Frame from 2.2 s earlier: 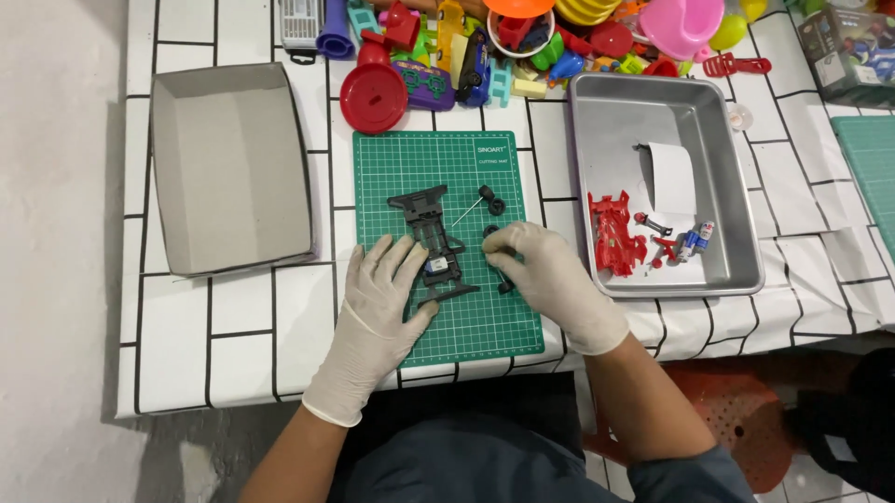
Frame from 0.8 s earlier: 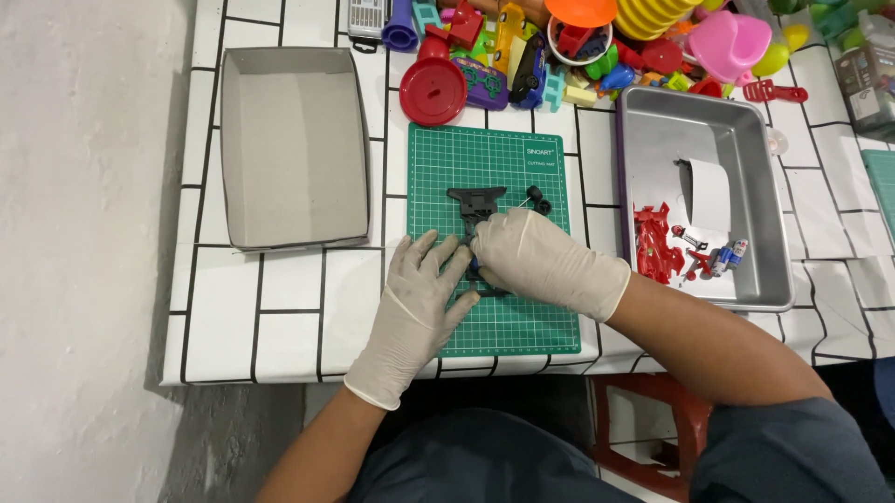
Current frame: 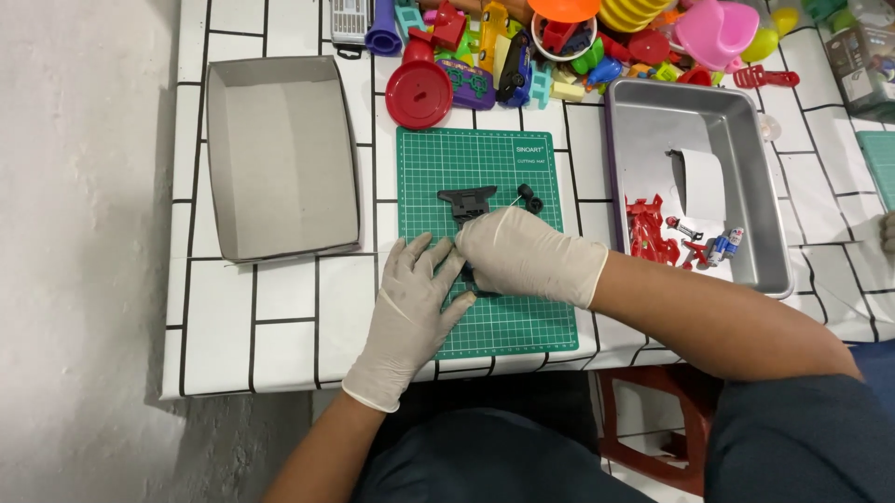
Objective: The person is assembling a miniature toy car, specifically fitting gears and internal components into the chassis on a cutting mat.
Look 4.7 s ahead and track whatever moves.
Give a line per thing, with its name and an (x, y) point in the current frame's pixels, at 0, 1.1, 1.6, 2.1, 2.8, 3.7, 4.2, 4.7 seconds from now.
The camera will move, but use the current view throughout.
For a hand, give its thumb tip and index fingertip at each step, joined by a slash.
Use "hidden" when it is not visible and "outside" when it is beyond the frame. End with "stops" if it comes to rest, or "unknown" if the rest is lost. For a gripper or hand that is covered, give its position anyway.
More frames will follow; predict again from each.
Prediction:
black toy car chassis: (470, 232) (468, 212) (469, 233) stops
small silver and blue motor: hidden (593, 233) (539, 236) (522, 236) (520, 246) (516, 243) (515, 245) (523, 239)
left hand: (475, 299)/(463, 255) (527, 253)/(523, 238) (506, 236)/(500, 225) (506, 237)/(503, 231) (520, 260)/(510, 239) (519, 251)/(507, 237) (517, 255)/(507, 243) (527, 249)/(517, 236)
right hand: (482, 263)/(491, 257) (592, 246)/(583, 220) (525, 255)/(534, 223) (517, 253)/(521, 228) (528, 255)/(524, 233) (516, 234)/(522, 239) (517, 240)/(521, 242) (548, 217)/(532, 218)

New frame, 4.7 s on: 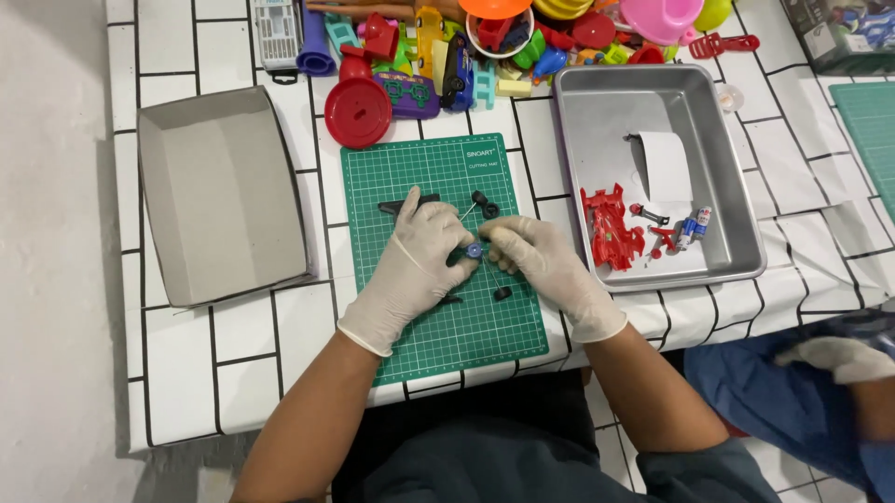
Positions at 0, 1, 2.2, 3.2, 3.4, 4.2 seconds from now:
small silver and blue motor: (475, 251) (450, 292) (423, 272) stops
left hand: (481, 262)/(470, 250) (462, 315)/(459, 302) (423, 307)/(403, 258) stops
right hand: (494, 229)/(482, 230) (441, 317)/(451, 281) (429, 282)/(419, 267) (424, 284)/(414, 269) (426, 283)/(418, 272) (429, 279)/(425, 272)

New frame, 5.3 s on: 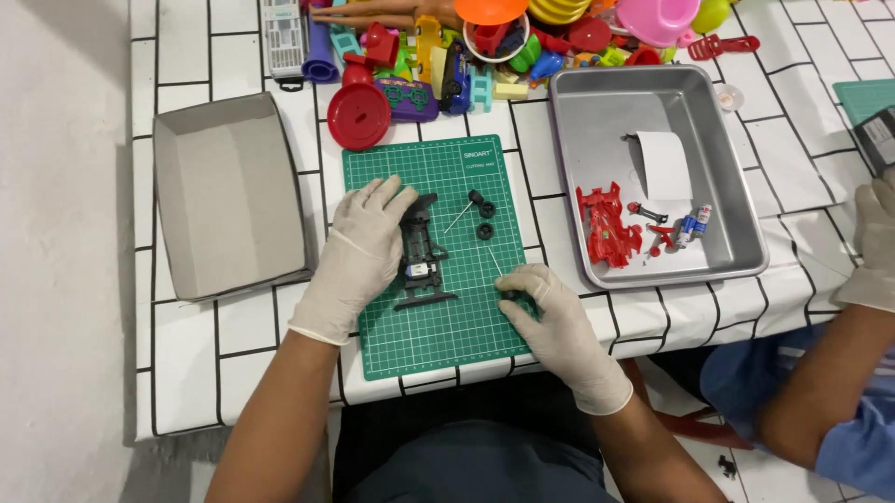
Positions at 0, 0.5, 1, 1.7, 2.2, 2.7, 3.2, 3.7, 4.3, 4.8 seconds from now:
black toy car chassis: (418, 253) (420, 263) (416, 260) (423, 267) (425, 297) (421, 299) (426, 299) (433, 298) stops
small silver and blue motor: (417, 270) (427, 279) (429, 278) (429, 281) (443, 294) stops
metal axle with black wheel: (502, 278) (667, 240) hidden hidden (604, 266) (480, 271) (487, 267) (494, 329) (477, 336) (475, 335)
red toy car body shell: (607, 225) (607, 225) (606, 194) (599, 195) stops
tiny light green gear: hidden hidden hidden hidden (561, 258) (441, 275) hidden hidden hidden hidden
left hand: (394, 227)/(416, 193) (396, 247)/(389, 214) (560, 241)/(551, 226) (399, 239)/(407, 219) (396, 311)/(367, 295) (423, 321)/(395, 268) (444, 267)/(438, 271) (441, 271)/(437, 277) stops
right hand: (497, 304)/(495, 288) (643, 249)/(641, 214) (635, 192)/(630, 207) (611, 244)/(615, 228) (561, 263)/(560, 249) (449, 278)/(441, 268) (472, 282)/(453, 250) (496, 350)/(490, 317) (470, 361)/(474, 337) (468, 360)/(474, 337)

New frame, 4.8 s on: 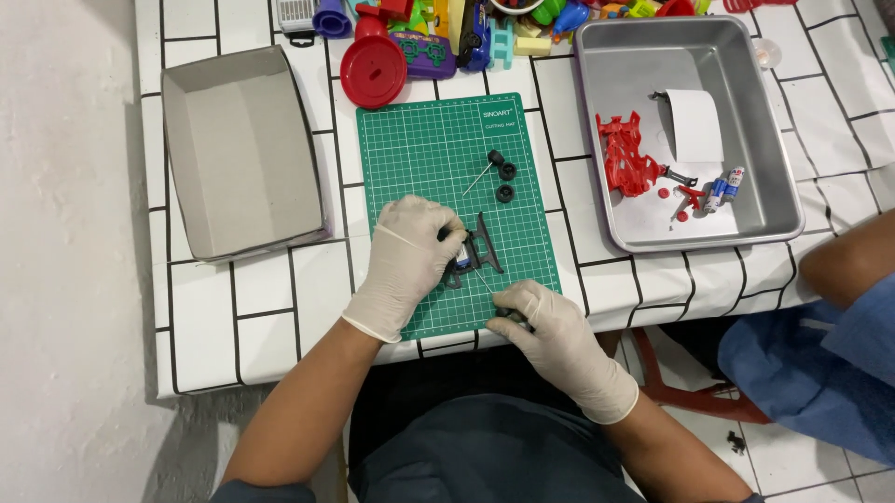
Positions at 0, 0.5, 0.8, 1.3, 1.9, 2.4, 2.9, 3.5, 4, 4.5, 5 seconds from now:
black toy car chassis: (456, 258) (456, 261) (458, 261) (458, 260) (459, 263) (456, 266) (469, 264) (484, 275) (478, 282) (480, 284) (498, 288)
small silver and blue motor: (461, 256) (461, 257) (463, 257) (465, 256) (467, 257) (471, 245) (483, 252) (489, 263) (487, 266) (489, 269) (507, 272)
metal axle with black wheel: (495, 298) (481, 289) (478, 278) (479, 275) (481, 273) (491, 253) (517, 253) (534, 253) (529, 252) (530, 258) (537, 258)
left hand: (463, 234)/(456, 245) (462, 234)/(454, 244) (463, 232)/(455, 243) (464, 235)/(457, 245) (464, 235)/(454, 243) (462, 228)/(464, 222) (471, 233)/(464, 219) (471, 255)/(459, 232) (472, 257)/(460, 235) (474, 260)/(464, 235) (477, 277)/(471, 228)
right hand: (488, 322)/(494, 300) (488, 307)/(487, 294) (483, 295)/(481, 283) (488, 288)/(481, 277) (493, 287)/(486, 275) (510, 269)/(500, 252) (520, 266)/(527, 235) (533, 268)/(542, 234) (521, 266)/(527, 231) (520, 271)/(522, 236) (536, 266)/(540, 229)

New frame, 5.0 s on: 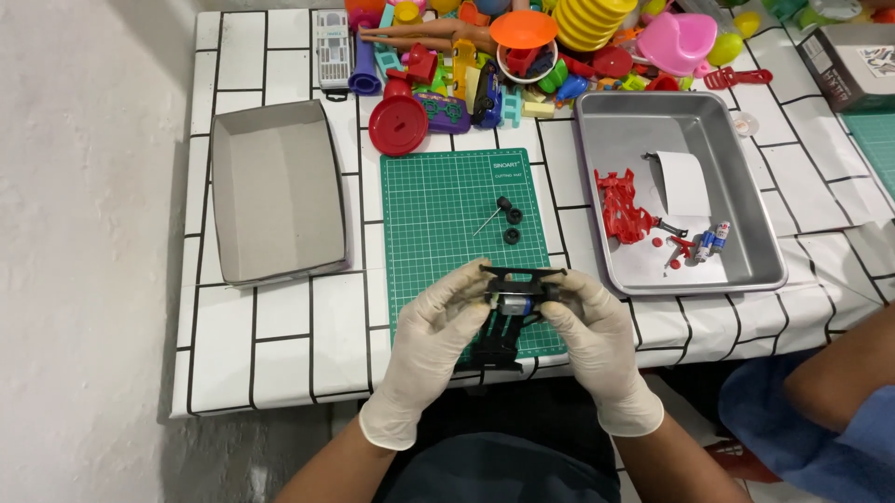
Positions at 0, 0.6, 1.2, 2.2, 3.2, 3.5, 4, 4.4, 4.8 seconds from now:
black toy car chassis: (506, 319) (502, 325) (456, 301) (442, 193) (457, 199) (458, 200) (456, 201) (460, 201) (462, 206)
small silver and blue motor: (515, 305) (511, 312) (490, 292) (446, 220) (468, 226) (468, 228) (468, 227) (471, 228) (474, 231)
metal axle with black wheel: (541, 295) (534, 303) (504, 299) (441, 236) hidden hidden hidden hidden hidden
black toy wheel: (510, 236) (510, 236) (510, 236) (509, 232) (492, 234) stops
tiny light green gear: (492, 300) (490, 299) hidden (464, 228) (475, 235) stops
left hand: (487, 308)/(482, 263) (494, 308)/(493, 279) (409, 214)/(419, 195) (440, 185)/(463, 185) (472, 207)/(479, 188) (476, 209)/(480, 188) (474, 209)/(478, 189) (479, 211)/(481, 190) (483, 215)/(485, 195)
right hand: (540, 302)/(544, 268) (529, 318)/(539, 290) (512, 284)/(510, 272) (507, 244)/(509, 226) (494, 246)/(493, 224) stops

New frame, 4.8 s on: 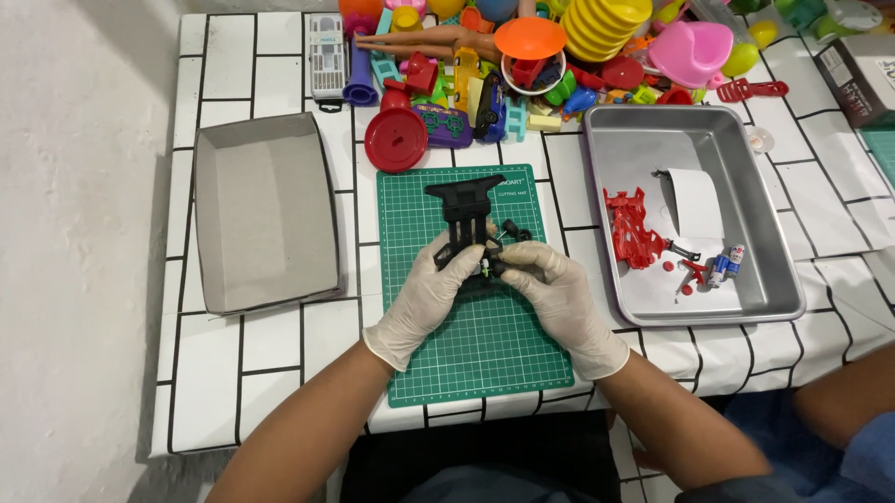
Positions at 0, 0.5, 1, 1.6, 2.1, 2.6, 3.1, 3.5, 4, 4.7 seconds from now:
black toy car chassis: (468, 235) (466, 235) (469, 251) (471, 279) (476, 283) (469, 276) (452, 271) (449, 275) (448, 278) (446, 282)
small silver and blue motor: (481, 263) (479, 265) (477, 280) (478, 307) (483, 313) (475, 305) (448, 297) (446, 301) stops
metal axle with black wheel: hidden hidden hidden (472, 322) (475, 329) (468, 320) (447, 310) (447, 314) (447, 315) (440, 314)
black toy wheel: (498, 267) (496, 266) (501, 286) (512, 311) (523, 325) (511, 314) (480, 310) (477, 313) (478, 312) (469, 316)
tiny light green gear: (487, 272) (489, 274) (490, 289) (499, 313) (506, 321) (497, 311) (465, 307) (463, 313) (464, 312) (456, 316)
left hand: (491, 246)/(493, 223) (488, 242)/(492, 222) (491, 259)/(490, 234) (481, 274)/(487, 261) (492, 284)/(495, 268) (484, 274)/(486, 259) (456, 268)/(444, 250) (445, 263)/(445, 257) (439, 266)/(436, 260) (435, 274)/(423, 247)
right hand: (502, 274)/(505, 253) (495, 271)/(496, 249) (501, 284)/(499, 261) (515, 306)/(516, 277) (537, 312)/(528, 279) (551, 320)/(546, 290) (681, 306)/(695, 279) (648, 290)/(661, 247) (578, 287)/(574, 247) (518, 247)/(510, 232)

